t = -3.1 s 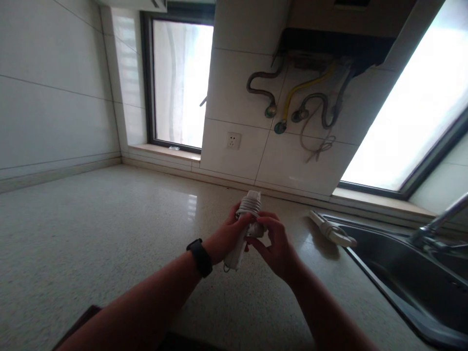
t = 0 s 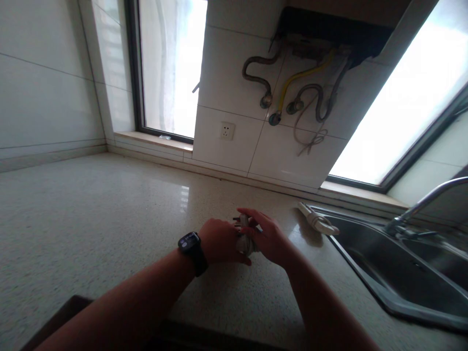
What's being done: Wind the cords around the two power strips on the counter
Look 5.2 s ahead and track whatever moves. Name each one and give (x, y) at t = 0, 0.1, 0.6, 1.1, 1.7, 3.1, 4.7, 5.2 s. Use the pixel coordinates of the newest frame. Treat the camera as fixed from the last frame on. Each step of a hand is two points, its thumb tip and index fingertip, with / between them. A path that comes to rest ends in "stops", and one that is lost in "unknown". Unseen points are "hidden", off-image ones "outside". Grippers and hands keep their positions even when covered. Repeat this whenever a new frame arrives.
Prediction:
white power strip with coiled cord: (244, 240) (243, 240) (240, 240) (243, 243) (238, 243) (232, 251) (242, 248) (251, 259)
left hand: (253, 265)/(246, 241) (251, 264)/(240, 240) (244, 256)/(239, 240) (239, 258)/(242, 236) (238, 253)/(243, 243) (241, 241)/(244, 234) (232, 254)/(234, 250) (235, 268)/(239, 251)
right hand: (243, 227)/(237, 211) (243, 225)/(237, 209) (241, 227)/(235, 213) (243, 217)/(239, 208) (244, 216)/(242, 204) (243, 219)/(241, 208) (242, 224)/(240, 211) (256, 215)/(248, 215)

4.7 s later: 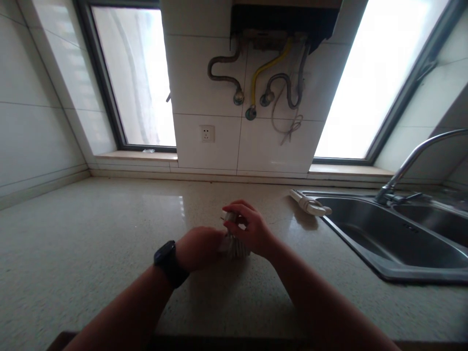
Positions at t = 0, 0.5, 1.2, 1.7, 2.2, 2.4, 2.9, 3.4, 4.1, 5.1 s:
white power strip with coiled cord: (230, 247) (240, 256) (229, 241) (242, 259) (233, 234) (234, 231) (221, 220) (217, 210) (234, 217) (227, 209)
left hand: (223, 254)/(226, 251) (227, 268)/(229, 250) (226, 276)/(236, 252) (233, 297)/(242, 276) (243, 262)/(242, 248) (242, 253)/(242, 239) (234, 230)/(233, 226) (226, 211)/(226, 213) (225, 212)/(230, 211) (217, 210)/(219, 201)
right hand: (225, 224)/(221, 211) (237, 212)/(230, 213) (237, 239)/(240, 237) (242, 234)/(245, 234) unknown

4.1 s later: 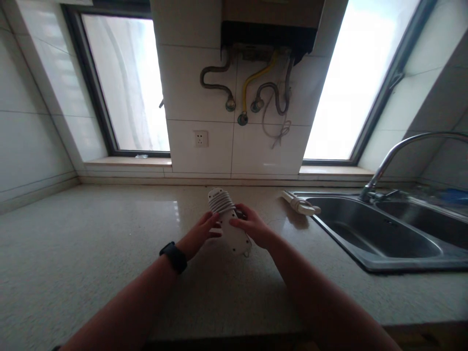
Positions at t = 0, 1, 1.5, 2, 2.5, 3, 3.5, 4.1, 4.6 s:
white power strip with coiled cord: (229, 220) (222, 212) (213, 214) (209, 217) (208, 215) (207, 215) (205, 213) (202, 209) (203, 208)
left hand: (220, 215)/(225, 215) (213, 214)/(214, 205) (199, 206)/(201, 197) (195, 203)/(196, 193) (194, 202)/(195, 191) (194, 203)/(195, 192) (198, 205)/(194, 191) (199, 206)/(189, 191) (208, 213)/(189, 193)
right hand: (229, 222)/(228, 211) (234, 221)/(236, 199) (230, 215)/(226, 206) (232, 210)/(227, 204) (231, 211)/(226, 205) (231, 215)/(226, 209) (228, 216)/(224, 209) (227, 215)/(226, 208) (229, 212)/(231, 209)

